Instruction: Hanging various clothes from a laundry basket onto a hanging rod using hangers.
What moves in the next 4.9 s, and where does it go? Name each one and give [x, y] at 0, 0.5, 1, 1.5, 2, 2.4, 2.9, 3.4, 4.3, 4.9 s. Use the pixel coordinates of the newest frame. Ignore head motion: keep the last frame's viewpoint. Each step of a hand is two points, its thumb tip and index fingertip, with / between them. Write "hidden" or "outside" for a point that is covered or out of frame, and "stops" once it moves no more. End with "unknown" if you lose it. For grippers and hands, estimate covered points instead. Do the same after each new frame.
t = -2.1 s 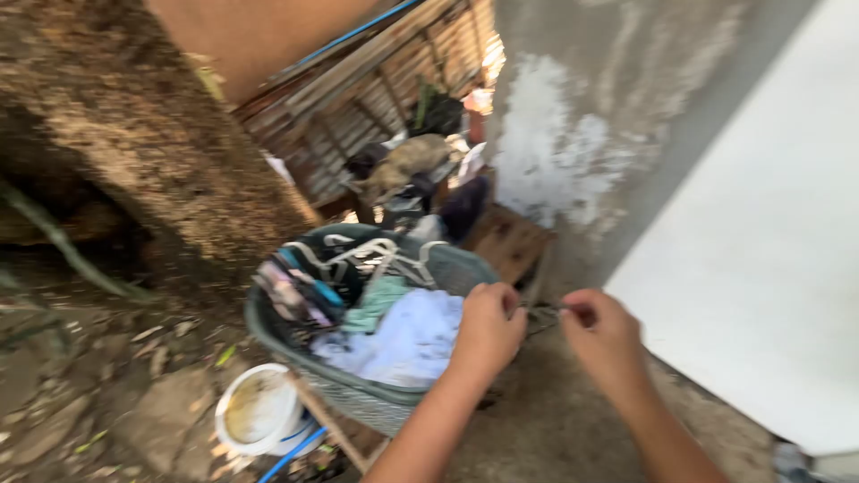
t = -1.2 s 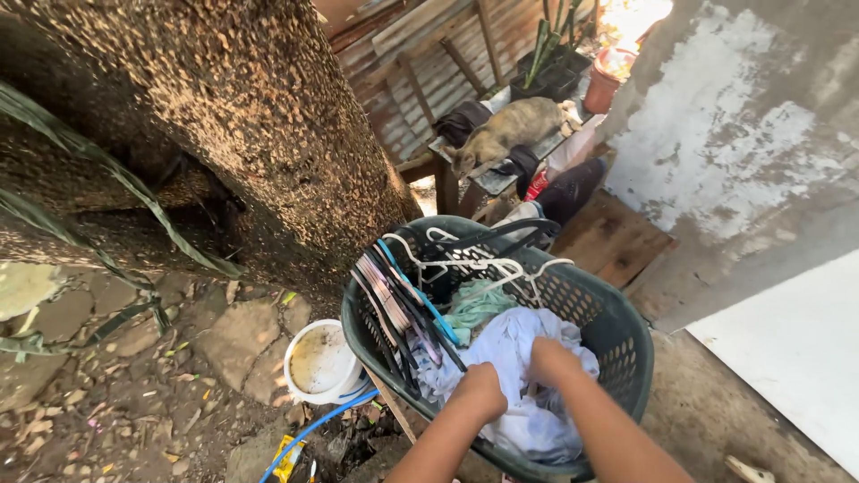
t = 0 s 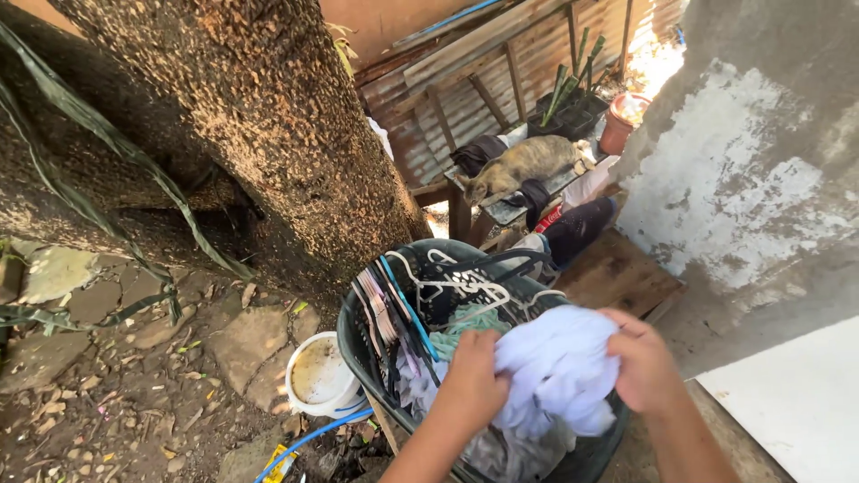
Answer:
pale lavender garment: [557, 365] [525, 361] [490, 371] [461, 405] [456, 403] [457, 397] [431, 387] stops
cream shorts with yellow waistband: hidden hidden [527, 338] [527, 338] [527, 338] [518, 356] [619, 348] [602, 358] [619, 391] [584, 465]
left hand: [504, 374]/[497, 336] [491, 421]/[481, 405] [550, 414]/[553, 398] [501, 429]/[495, 423] [464, 423]/[458, 415] [494, 445]/[478, 429] [561, 376]/[555, 366] [547, 353]/[538, 335] [538, 330]/[545, 313] [503, 359]/[509, 350]
right hand: [603, 347]/[586, 316] [554, 382]/[566, 327] [528, 441]/[509, 418] [578, 403]/[572, 390] [551, 434]/[547, 421] [533, 374]/[537, 373] [638, 348]/[636, 342] [683, 335]/[677, 326] [678, 350]/[658, 342] [629, 375]/[621, 356]

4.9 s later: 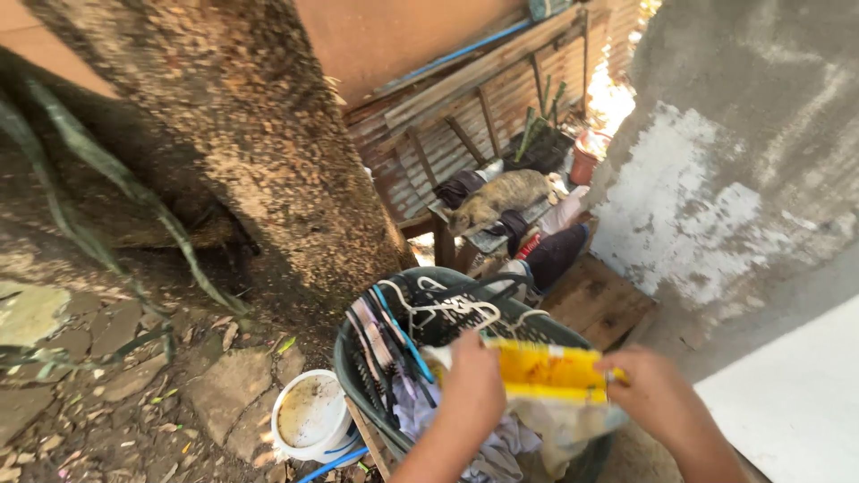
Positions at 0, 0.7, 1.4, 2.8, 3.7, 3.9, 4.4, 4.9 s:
cream shorts with yellow waistband: [553, 396] [465, 379] [483, 369] [528, 409] [547, 382] [522, 379] [547, 378] [678, 395]
pink plastic hanger: hidden hidden [388, 330] [587, 318] [563, 303] [557, 307] [541, 311] [701, 323]
left hand: [491, 373]/[497, 365] [496, 404]/[505, 381] [485, 423]/[501, 396] [486, 371]/[489, 347] [539, 315]/[531, 306] [544, 319]/[543, 308] [531, 320]/[533, 312] [682, 330]/[679, 317]
right hand: [610, 383]/[602, 366] [405, 337]/[420, 337] [412, 311]/[409, 313] [715, 360]/[698, 352] [592, 350]/[577, 344] [540, 359]/[533, 356] [638, 368]/[641, 361] [856, 404]/outside

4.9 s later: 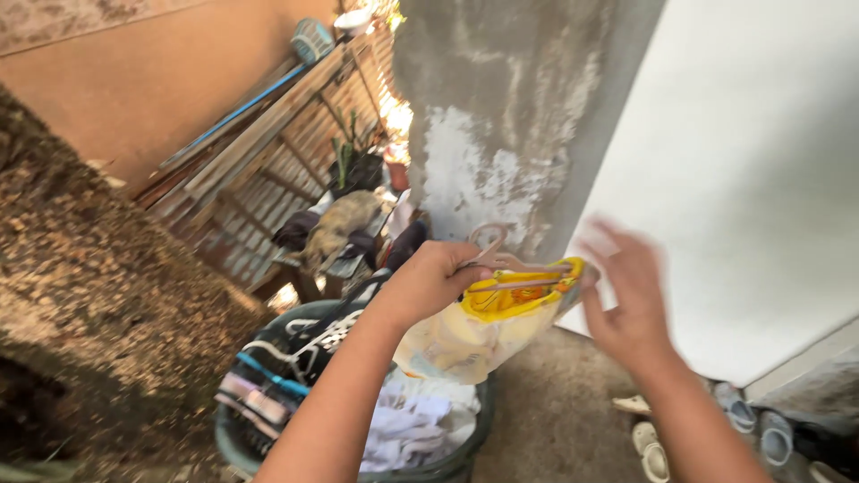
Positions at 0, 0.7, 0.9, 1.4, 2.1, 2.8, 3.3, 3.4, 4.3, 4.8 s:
pale lavender garment: [400, 429] [400, 429] [400, 429] [400, 429] [400, 429] [400, 429] [396, 423] [387, 425] [422, 353] [389, 423]
cream shorts with yellow waistband: [486, 322] [851, 311] outside outside outside hidden hidden hidden hidden hidden
pink plastic hanger: [499, 264] outside outside outside hidden hidden hidden hidden hidden hidden
left hand: [487, 275]/[485, 267] [749, 189]/[743, 181] outside outside outside [593, 374]/[580, 363] [428, 434]/[426, 411] [430, 460]/[427, 432] [400, 368]/[393, 367] [437, 455]/[423, 438]
right hand: [589, 275]/[582, 243] outside outside unknown

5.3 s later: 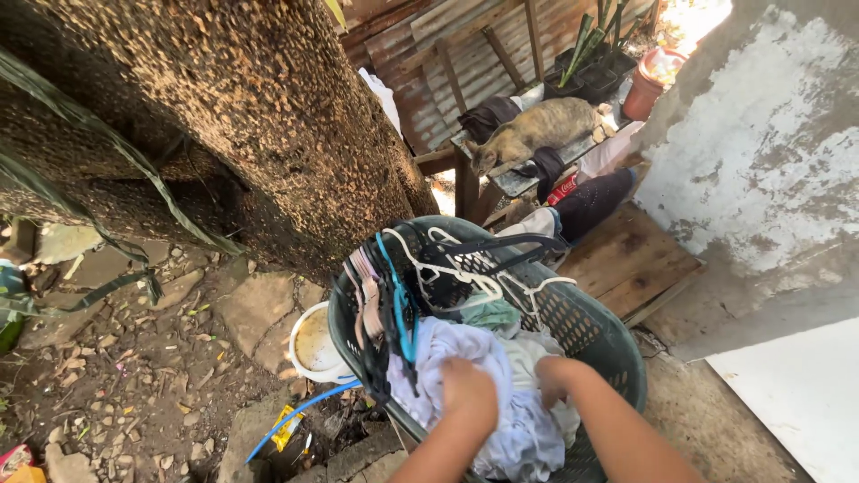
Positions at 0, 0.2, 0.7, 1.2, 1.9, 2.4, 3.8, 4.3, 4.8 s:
pale lavender garment: [454, 369] [451, 372] [440, 367] [418, 365] stops
off-white garment: [534, 360] [531, 353] [537, 373] [581, 366] [516, 415] [459, 397] outside stops
white garment with pink flowers: hidden hidden hidden hidden hidden [540, 386] [528, 393] [530, 417] [564, 363]
left hand: [480, 394]/[469, 377] [536, 404]/[526, 379] [499, 429]/[486, 401] [524, 355]/[494, 294] [502, 359]/[496, 323] [460, 417]/[457, 398] [536, 430]/[541, 383] [534, 389]/[529, 387] [523, 339]/[513, 333]
right hand: [550, 403]/[552, 388] [545, 388]/[546, 382] [545, 327]/[540, 328] [674, 276]/[653, 253] [494, 422]/[478, 384] [545, 417]/[527, 393] [553, 444]/[550, 440] [550, 415]/[535, 376] [583, 339]/[576, 312]

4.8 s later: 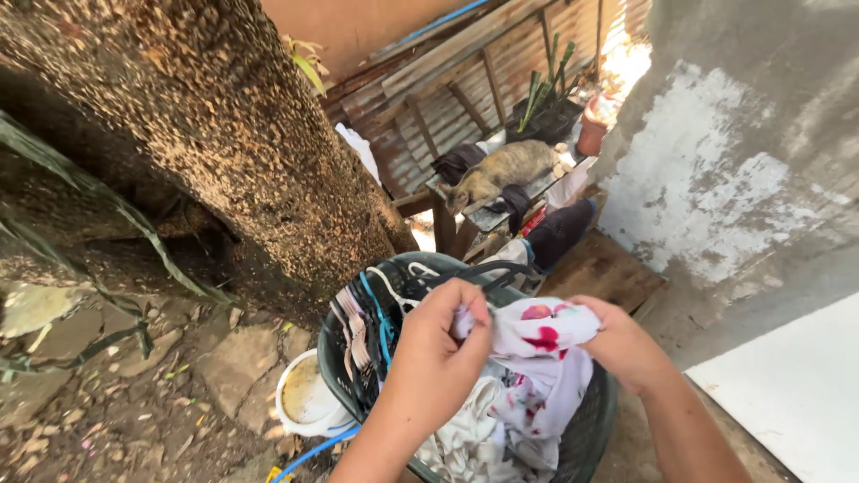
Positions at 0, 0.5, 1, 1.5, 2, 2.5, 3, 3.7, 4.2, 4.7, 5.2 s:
white garment with pink flowers: [537, 360] [515, 361] [576, 345] [522, 352] [568, 360] [529, 331] [568, 298] [561, 341] [514, 372] [513, 373] [522, 379]
white plastic hanger: [399, 294] [399, 294] [399, 294] [399, 294] [399, 294] hidden hidden hidden [444, 287] [433, 277] [432, 306]
left hand: [494, 331]/[486, 327] [499, 330]/[515, 314] [464, 324]/[496, 330] [489, 296]/[525, 306] [558, 347]/[524, 299] [517, 233]/[538, 233] [412, 266]/[421, 252] [445, 306]/[448, 317] [495, 398]/[500, 360] [493, 413]/[497, 367] [482, 417]/[480, 374]
right hand: [556, 342]/[548, 319] [569, 337]/[552, 303] [712, 289]/[688, 275] [562, 358]/[551, 343] [621, 302]/[617, 288] [616, 313]/[622, 292] [755, 259]/[743, 256] [696, 311]/[681, 307] [479, 298]/[483, 283] [473, 278]/[471, 274] [513, 267]/[517, 247]

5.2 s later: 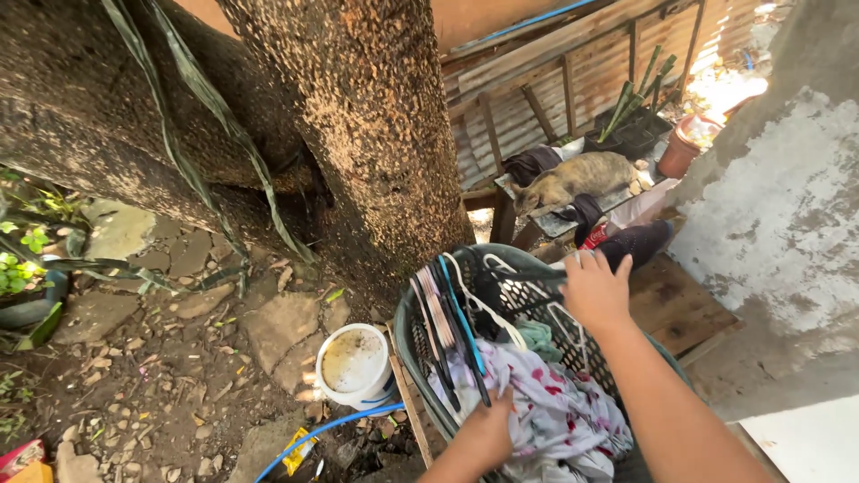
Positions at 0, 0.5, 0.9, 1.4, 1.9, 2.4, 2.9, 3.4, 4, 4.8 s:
white garment with pink flowers: [550, 402] [551, 411] [579, 401] [570, 378] [583, 337] [571, 324] [564, 307] [562, 307] [610, 338] [688, 359]
black hanger with heart cutouts: [537, 282] [545, 268] [683, 302] [765, 334] [782, 303] outside outside outside [798, 239] [797, 248]
left hand: [502, 432]/[506, 388] [496, 426]/[505, 384] [569, 347]/[574, 327] [603, 287]/[636, 274] [661, 280]/[635, 258] [722, 251]/[691, 223] [729, 233]/[700, 205] [682, 174]/[654, 151] [631, 205]/[605, 188] [663, 227]/[622, 228]
right hand: [561, 285]/[569, 265] [604, 270]/[606, 265] [856, 392]/outside outside [805, 400]/[802, 386] [604, 369]/[597, 333] [572, 384]/[556, 359] [614, 394]/[593, 354] [804, 367]/[785, 344] [798, 258]/[797, 249]

